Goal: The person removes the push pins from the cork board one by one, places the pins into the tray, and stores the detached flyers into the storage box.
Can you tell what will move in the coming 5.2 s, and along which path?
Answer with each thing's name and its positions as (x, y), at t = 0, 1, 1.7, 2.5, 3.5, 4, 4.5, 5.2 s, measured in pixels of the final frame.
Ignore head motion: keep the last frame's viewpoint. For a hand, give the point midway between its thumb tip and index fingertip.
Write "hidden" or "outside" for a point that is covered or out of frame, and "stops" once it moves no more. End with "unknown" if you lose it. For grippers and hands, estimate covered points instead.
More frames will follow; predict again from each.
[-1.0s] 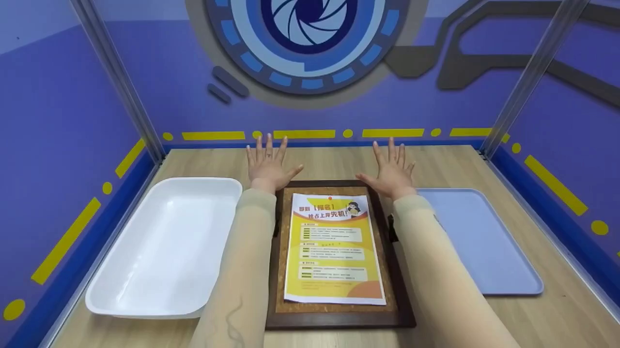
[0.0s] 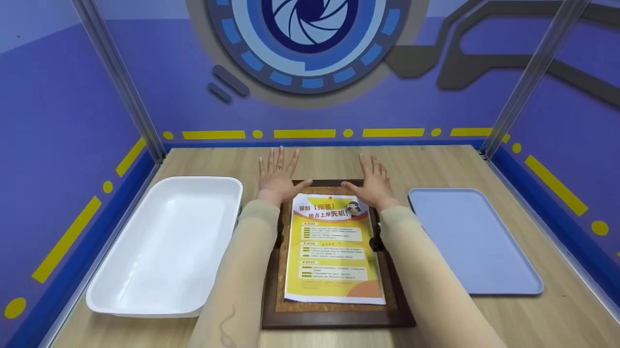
red push pin: (330, 197) hidden (331, 199) (349, 199) (451, 219) hidden hidden (442, 225)
left hand: (309, 170) (324, 226) unknown
right hand: (355, 172) (334, 200) (333, 204) (354, 200) (453, 219) (447, 229) (448, 225) (390, 209)

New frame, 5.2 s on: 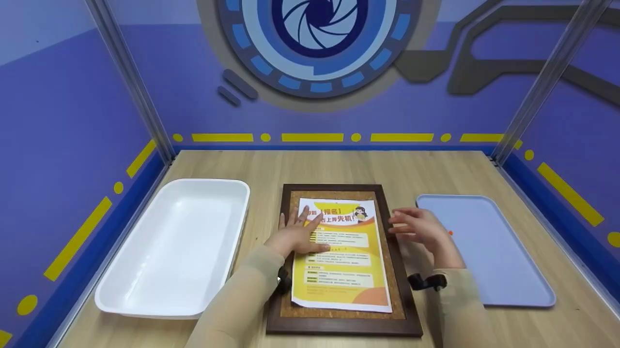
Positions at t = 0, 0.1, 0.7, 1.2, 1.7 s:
yellow printed flyer: (339, 251) (339, 251) (341, 247) (345, 230) (297, 217)
right hand: (397, 215) (389, 219) (375, 237) (384, 223) (344, 214)

